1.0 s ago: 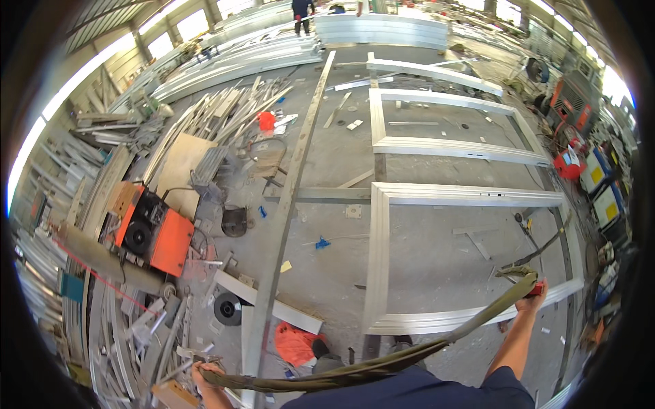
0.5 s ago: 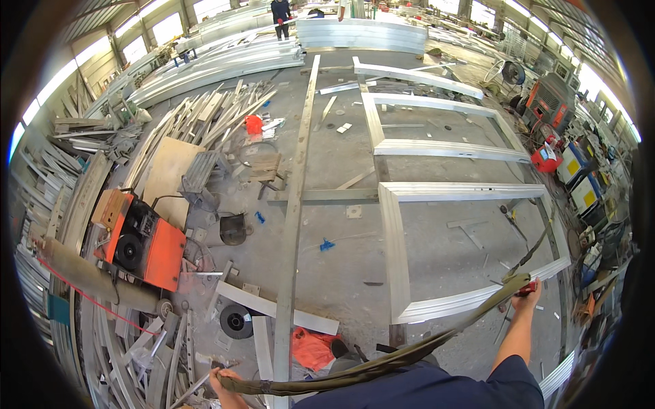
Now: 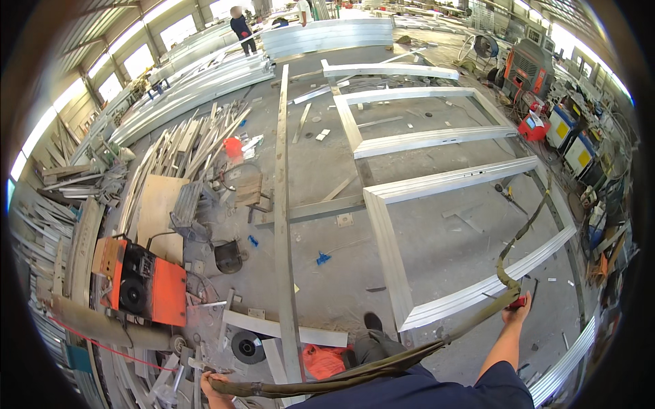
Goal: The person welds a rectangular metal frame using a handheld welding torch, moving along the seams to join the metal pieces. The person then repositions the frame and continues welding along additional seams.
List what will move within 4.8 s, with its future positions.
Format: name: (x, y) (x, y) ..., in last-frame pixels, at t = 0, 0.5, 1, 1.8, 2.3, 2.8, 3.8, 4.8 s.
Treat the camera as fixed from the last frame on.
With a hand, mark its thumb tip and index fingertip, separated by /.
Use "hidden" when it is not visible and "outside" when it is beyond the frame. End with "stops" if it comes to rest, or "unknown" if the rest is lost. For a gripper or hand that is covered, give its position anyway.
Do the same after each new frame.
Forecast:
welding torch with olive-sleeved cable: (211, 380) (185, 318) (241, 254) (327, 162) (315, 178) (306, 211) (356, 220) (330, 234)
red tape measure: (517, 303) (485, 258) (519, 270) (458, 357) (422, 343) (402, 325) (431, 308) (431, 308)
left hand: (205, 370)/(208, 377) (179, 309)/(183, 313) (237, 212)/(240, 217) (326, 158)/(321, 160) (319, 176)/(317, 179) (308, 209)/(303, 209) (357, 226)/(353, 226) (340, 239)/(339, 241)
right hand: (529, 290)/(519, 290) (495, 252)/(488, 247) (533, 267)/(525, 258) (468, 372)/(471, 359) (428, 340)/(419, 343) (400, 322)/(394, 330) (349, 343)/(350, 347) (407, 339)/(410, 342)

